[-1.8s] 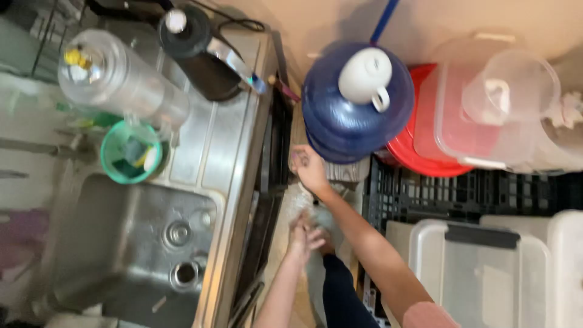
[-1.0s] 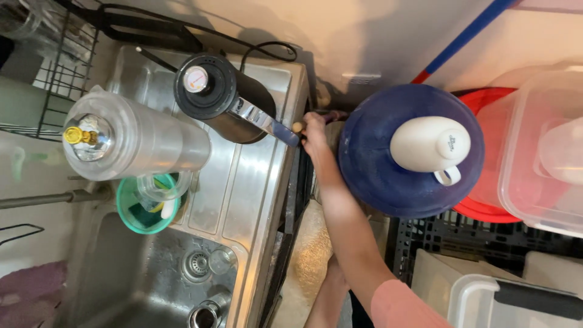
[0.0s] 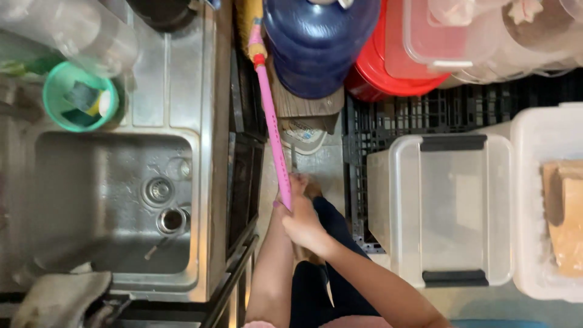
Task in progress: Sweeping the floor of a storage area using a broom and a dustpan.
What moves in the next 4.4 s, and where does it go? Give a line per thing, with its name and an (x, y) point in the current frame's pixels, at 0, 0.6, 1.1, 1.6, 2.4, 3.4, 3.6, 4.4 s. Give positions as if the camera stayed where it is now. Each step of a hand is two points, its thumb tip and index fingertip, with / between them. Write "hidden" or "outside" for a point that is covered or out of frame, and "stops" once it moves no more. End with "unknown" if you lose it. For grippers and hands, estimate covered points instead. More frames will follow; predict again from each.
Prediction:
pink-handled straw broom: (267, 100) (330, 206) (351, 243) (344, 210) (353, 302) outside outside outside
white long-handled dustpan: (301, 144) (306, 170) (304, 228) (307, 268) (332, 325) outside outside (366, 327)
left hand: (283, 173)/(293, 166) (302, 190)/(298, 185) (295, 274)/(291, 278) (289, 308)/(286, 311) outside outside outside outside
right hand: (277, 202)/(285, 175) outside/(400, 306) outside/(400, 316) (354, 251)/(354, 228) outside/(376, 323) outside outside outside

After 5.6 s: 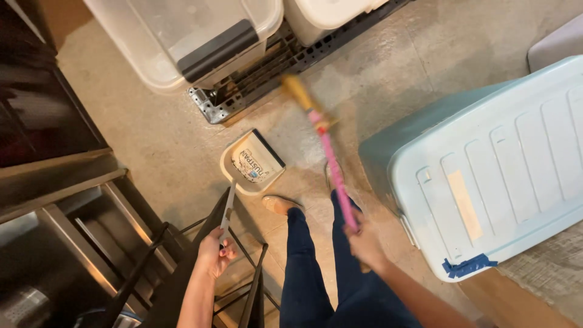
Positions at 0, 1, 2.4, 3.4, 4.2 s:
pink-handled straw broom: (326, 146) (334, 162) (316, 204) (263, 194) (289, 245)
white long-handled dustpan: (249, 168) (309, 146) (273, 194) (266, 224) (287, 270)
left hand: (222, 234)/(227, 229) (304, 195)/(301, 186) (249, 258)/(249, 269) (293, 296)/(295, 305) outside
right hand: (347, 228)/(350, 208) (333, 229)/(333, 206) (355, 279)/(352, 256) (356, 207)/(327, 191) (379, 237)/(351, 232)

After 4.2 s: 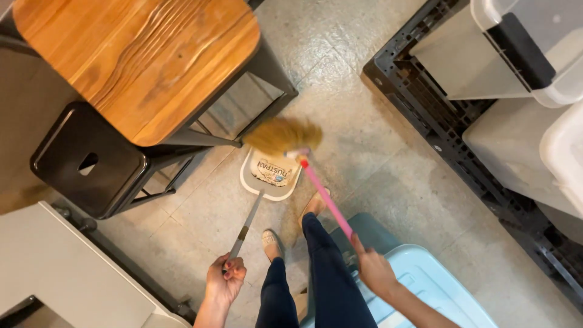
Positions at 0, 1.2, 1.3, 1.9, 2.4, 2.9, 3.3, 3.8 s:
pink-handled straw broom: (311, 173) (290, 192) (265, 216) (273, 202) (248, 144) (266, 184) (239, 242) (334, 181)
white long-handled dustpan: (269, 179) (222, 227) (221, 229) (202, 239) (205, 222) (204, 224) (212, 234) (227, 220)
left hand: (229, 256)/(225, 263) (199, 296)/(197, 302) (201, 295)/(200, 300) (187, 323)/(185, 325) (187, 313)/(186, 324) (186, 306)/(184, 313) (183, 306)/(186, 308) (173, 280)/(163, 278)
right hand: (365, 262)/(354, 233) (303, 251)/(308, 239) (288, 276)/(287, 256) (313, 284)/(312, 257) (281, 172)/(269, 154) (312, 244)/(298, 217) (298, 308)/(283, 281) (371, 274)/(369, 245)

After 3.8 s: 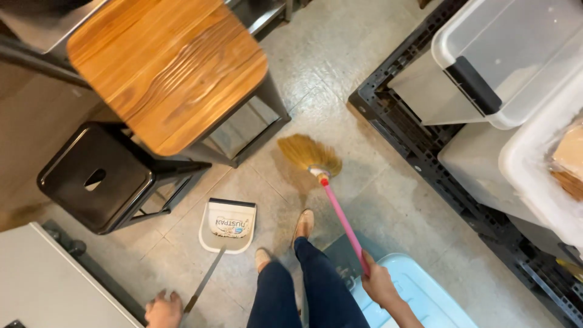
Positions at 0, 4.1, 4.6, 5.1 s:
pink-handled straw broom: (328, 190) (269, 45) (278, 29) (263, 20)
tall metal stool with wooden seat: (178, 77) hidden hidden (251, 194)
right hand: (366, 275)/(363, 248) (347, 51)/(327, 48) (353, 44)/(331, 36) (304, 52)/(294, 40)

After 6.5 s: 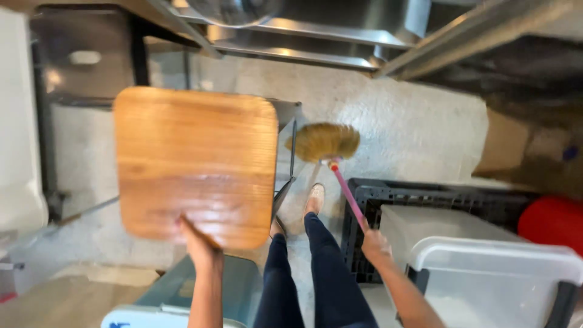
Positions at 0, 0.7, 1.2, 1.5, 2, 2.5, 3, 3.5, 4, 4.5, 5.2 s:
pink-handled straw broom: (336, 171) (344, 178) (324, 203) (309, 205) (310, 210) (347, 128) (295, 223) (288, 237) (245, 175) (231, 184) (244, 214)
white long-handled dustpan: (91, 210) (91, 210) (91, 210) (91, 210) (91, 210) (91, 210) (91, 210) (91, 210) (91, 210) (24, 217) (8, 219)
tall metal stool with wooden seat: (199, 169) (183, 178) (195, 167) (187, 158) (189, 89) (198, 63) (183, 86) (202, 122) stops
left hand: (181, 217)/(187, 223) (182, 165)/(148, 137) (130, 226)/(160, 223) (128, 206)/(147, 197) (119, 122)/(154, 139) (120, 95)/(156, 116) (127, 127)/(165, 132) (151, 243)/(154, 240) (71, 243)/(44, 238) (35, 218)/(41, 225) (39, 208)/(46, 207)
right hand: (369, 241)/(364, 216) (367, 270)/(370, 244) (310, 290)/(324, 269) (298, 291)/(314, 268) (294, 289)/(310, 273) (332, 190)/(338, 181) (281, 297)/(292, 279) (268, 300)/(277, 282) (236, 251)/(244, 235) (227, 257)/(238, 235) (219, 253)/(225, 254)

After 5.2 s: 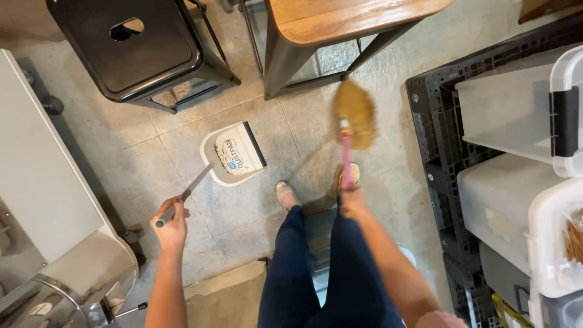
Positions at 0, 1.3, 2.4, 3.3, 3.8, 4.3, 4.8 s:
pink-handled straw broom: (346, 141) (217, 150) (96, 201) (157, 217) (85, 183) (174, 271) (191, 275)
white long-handled dustpan: (229, 157) (194, 200) (181, 215) (200, 219) (224, 221) (238, 218) (272, 200)
left hand: (178, 200)/(183, 198) (138, 289)/(144, 282) (144, 309)/(147, 302) (185, 302)/(187, 294) (231, 298)/(231, 292) (252, 281)/(249, 274) (287, 244)/(285, 241)
right hand: (343, 188)/(346, 189) (263, 194)/(259, 178) (178, 200)/(165, 186) (217, 190)/(199, 187) (135, 171)/(135, 168) (178, 214)/(178, 214) (192, 232)/(186, 244)

